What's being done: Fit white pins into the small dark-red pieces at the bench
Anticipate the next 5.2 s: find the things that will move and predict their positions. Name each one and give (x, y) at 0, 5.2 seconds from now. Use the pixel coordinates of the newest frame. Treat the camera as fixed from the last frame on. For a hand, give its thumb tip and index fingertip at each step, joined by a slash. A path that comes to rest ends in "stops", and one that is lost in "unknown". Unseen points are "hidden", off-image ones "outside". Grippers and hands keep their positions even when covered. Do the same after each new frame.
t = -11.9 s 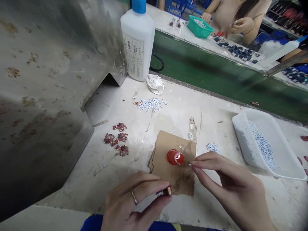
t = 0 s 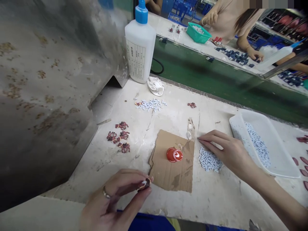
small dark-red piece: (145, 184) (201, 109)
right hand: (203, 141)/(197, 142) (190, 157)/(185, 159)

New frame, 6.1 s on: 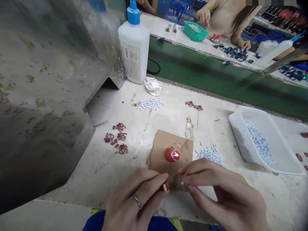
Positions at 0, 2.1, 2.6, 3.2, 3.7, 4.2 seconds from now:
small dark-red piece: (165, 187) (203, 112) stops
small dark-red piece: hidden hidden hidden (138, 187) (140, 183) (149, 184)
small white pin: hidden (202, 143) (192, 151) (183, 156) stops
right hand: (187, 183)/(183, 189) (206, 144)/(202, 146) (195, 153)/(196, 157) (189, 158)/(185, 159) (189, 159)/(183, 160) (190, 160)/(186, 162)

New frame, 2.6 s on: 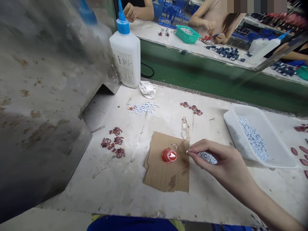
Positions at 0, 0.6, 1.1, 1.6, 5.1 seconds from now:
small dark-red piece: hidden (135, 190) (137, 186) (146, 186) (193, 104)
small white pin: (187, 151) (178, 156) (177, 156) (179, 157) hidden
right hand: (190, 153)/(191, 157) (184, 159)/(180, 159) (184, 159)/(178, 161) (185, 160)/(181, 162) (182, 157)/(179, 159)

